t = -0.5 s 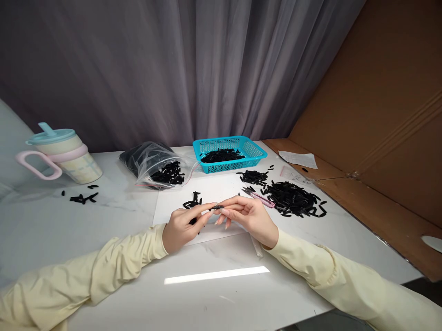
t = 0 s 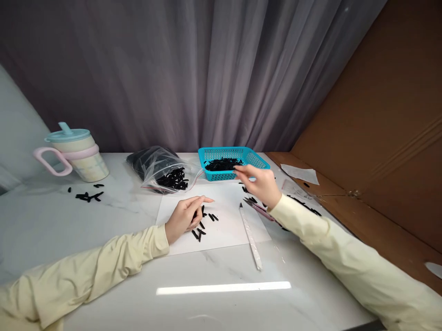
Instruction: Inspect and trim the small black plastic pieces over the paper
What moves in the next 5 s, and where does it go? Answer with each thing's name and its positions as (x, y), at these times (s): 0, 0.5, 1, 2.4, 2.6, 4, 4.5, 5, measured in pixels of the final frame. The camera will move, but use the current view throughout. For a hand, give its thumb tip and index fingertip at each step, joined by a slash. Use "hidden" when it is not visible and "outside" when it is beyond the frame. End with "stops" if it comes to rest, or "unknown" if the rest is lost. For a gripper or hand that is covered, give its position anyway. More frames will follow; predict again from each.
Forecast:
small black plastic piece: hidden hidden hidden (208, 206) (210, 207) (215, 211) (215, 209) (213, 197)
handful of black plastic pieces: (195, 215) (189, 215) (189, 214) (196, 210) hidden hidden hidden (179, 223)
left hand: (206, 197)/(214, 202) (194, 189)/(199, 209) (194, 183)/(192, 211) (213, 207)/(215, 203) (215, 208)/(217, 207) (214, 209)/(217, 210) (214, 206)/(216, 207) (206, 196)/(213, 195)
right hand: (237, 173)/(232, 170) (194, 205)/(184, 199) (196, 208)/(191, 214) (217, 208)/(218, 207) (216, 210)/(217, 206) unknown

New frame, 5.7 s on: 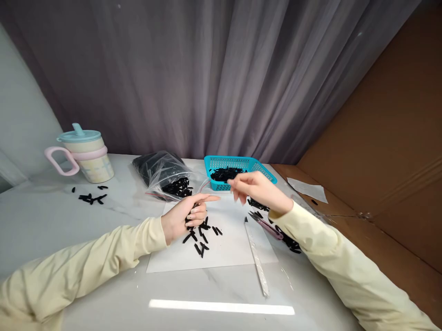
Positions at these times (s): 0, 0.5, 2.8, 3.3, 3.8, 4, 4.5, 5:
handful of black plastic pieces: (191, 219) (189, 211) (221, 235) (211, 223) (201, 210) (205, 208) (203, 213) (202, 218)
left hand: (209, 197)/(217, 199) (201, 195)/(198, 199) (227, 241)/(226, 236) (228, 231)/(225, 234) (219, 189)/(216, 203) (217, 192)/(223, 198) unknown
right hand: (226, 180)/(233, 194) (211, 225)/(209, 210) unknown

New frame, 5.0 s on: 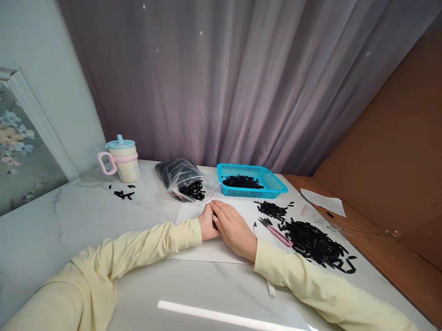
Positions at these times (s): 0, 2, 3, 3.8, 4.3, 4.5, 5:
small black plastic piece: hidden (227, 209) (231, 229) (232, 233) (232, 234) (234, 231) (238, 239)
handful of black plastic pieces: (214, 220) (211, 205) (210, 226) (211, 235) (211, 234) (211, 231) (212, 242)
left hand: (227, 204)/(231, 205) (222, 187)/(226, 189) (225, 229)/(229, 227) (226, 238)/(234, 233) (225, 235)/(232, 232) (228, 232)/(231, 233) (233, 238)/(238, 237)
right hand: (215, 218)/(209, 206) (225, 210)/(229, 210) (236, 231)/(234, 235) (238, 235)/(236, 234) (234, 238)/(235, 233) (235, 236)/(231, 228) (237, 240)/(244, 249)

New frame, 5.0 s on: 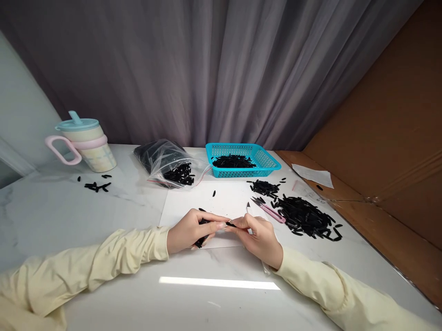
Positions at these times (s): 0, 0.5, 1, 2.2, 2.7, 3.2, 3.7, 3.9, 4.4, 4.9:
small black plastic piece: (214, 193) (214, 193) (214, 193) (214, 193) (214, 193) (218, 203) (225, 221) (225, 221) (224, 219) (223, 214)
handful of black plastic pieces: (203, 230) (202, 226) (200, 225) (200, 225) (188, 206) (191, 205) (202, 225) (200, 229) (201, 227) (199, 221)
left hand: (225, 224)/(231, 221) (221, 218)/(226, 219) (220, 219)/(225, 216) (220, 220)/(226, 220) (200, 185)/(199, 199) (203, 188)/(196, 204) (215, 220)/(226, 212) (216, 224)/(229, 218) (217, 223)/(231, 220) (218, 218)/(227, 216)
right hand: (230, 226)/(238, 233) (228, 224)/(229, 223) (232, 222)/(227, 222) (230, 224)/(227, 229) (243, 160)/(241, 154) (216, 199)/(215, 202) (219, 227)/(216, 234) (219, 227)/(221, 240) (223, 222)/(220, 230) (226, 213)/(217, 224)

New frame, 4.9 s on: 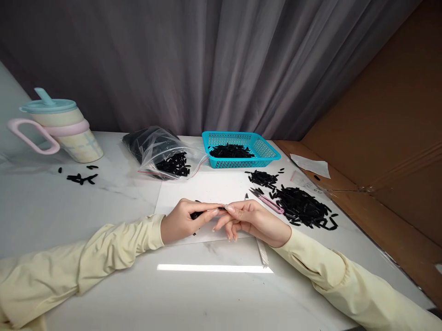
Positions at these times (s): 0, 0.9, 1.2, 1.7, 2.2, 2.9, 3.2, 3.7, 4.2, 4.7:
handful of black plastic pieces: (195, 215) (195, 215) (195, 216) (195, 216) (195, 217) (183, 195) (186, 194) (197, 208) stops
left hand: (216, 212)/(226, 209) (216, 211)/(226, 209) (214, 213)/(225, 205) (214, 213)/(225, 205) (213, 213)/(225, 206) (193, 180)/(198, 175) (196, 181)/(202, 177) (215, 208)/(222, 205) (215, 204)/(217, 212) (216, 204)/(220, 211)
right hand: (226, 207)/(216, 218) (227, 204)/(221, 221) (227, 207)/(219, 215) (227, 212)/(222, 209) (225, 213)/(220, 210) (191, 215)/(194, 201) (203, 202)/(202, 205) (221, 204)/(221, 207) (222, 212)/(217, 208) (218, 210)/(217, 206)

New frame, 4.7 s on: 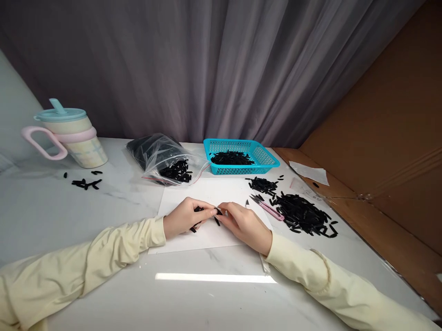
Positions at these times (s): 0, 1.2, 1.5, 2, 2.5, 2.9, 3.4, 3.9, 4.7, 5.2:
handful of black plastic pieces: (198, 213) (190, 219) (189, 219) (191, 221) (191, 223) (191, 223) (191, 224) (191, 223) (190, 223) (190, 219)
left hand: (218, 210)/(221, 217) (214, 205)/(216, 214) (213, 203)/(220, 209) (215, 205)/(216, 214) (216, 207)/(216, 214) (217, 208)/(221, 212) (218, 210)/(223, 207) (217, 211)/(222, 207) (215, 213)/(221, 207) (213, 201)/(217, 195)
right hand: (219, 216)/(218, 213) (224, 211)/(225, 217) (228, 199)/(226, 223) (226, 203)/(220, 224) (226, 207)/(220, 222) (226, 210)/(220, 221) (224, 211)/(217, 219) (225, 212)/(217, 217) (225, 214)/(218, 215) (241, 155)/(236, 147)

